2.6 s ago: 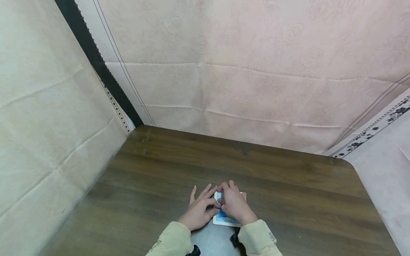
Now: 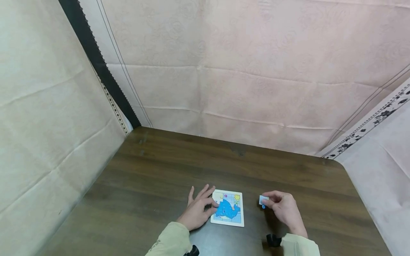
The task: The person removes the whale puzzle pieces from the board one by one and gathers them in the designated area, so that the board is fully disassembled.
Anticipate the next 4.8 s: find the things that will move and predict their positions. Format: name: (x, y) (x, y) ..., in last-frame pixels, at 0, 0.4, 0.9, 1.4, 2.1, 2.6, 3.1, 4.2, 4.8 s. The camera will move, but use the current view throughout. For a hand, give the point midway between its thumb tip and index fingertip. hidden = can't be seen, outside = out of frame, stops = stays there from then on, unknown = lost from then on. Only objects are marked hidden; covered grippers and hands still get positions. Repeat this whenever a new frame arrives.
right hand: (260, 198) (261, 202) (261, 203) (262, 203) (262, 204) (261, 204) (258, 201) (224, 199) (223, 201)

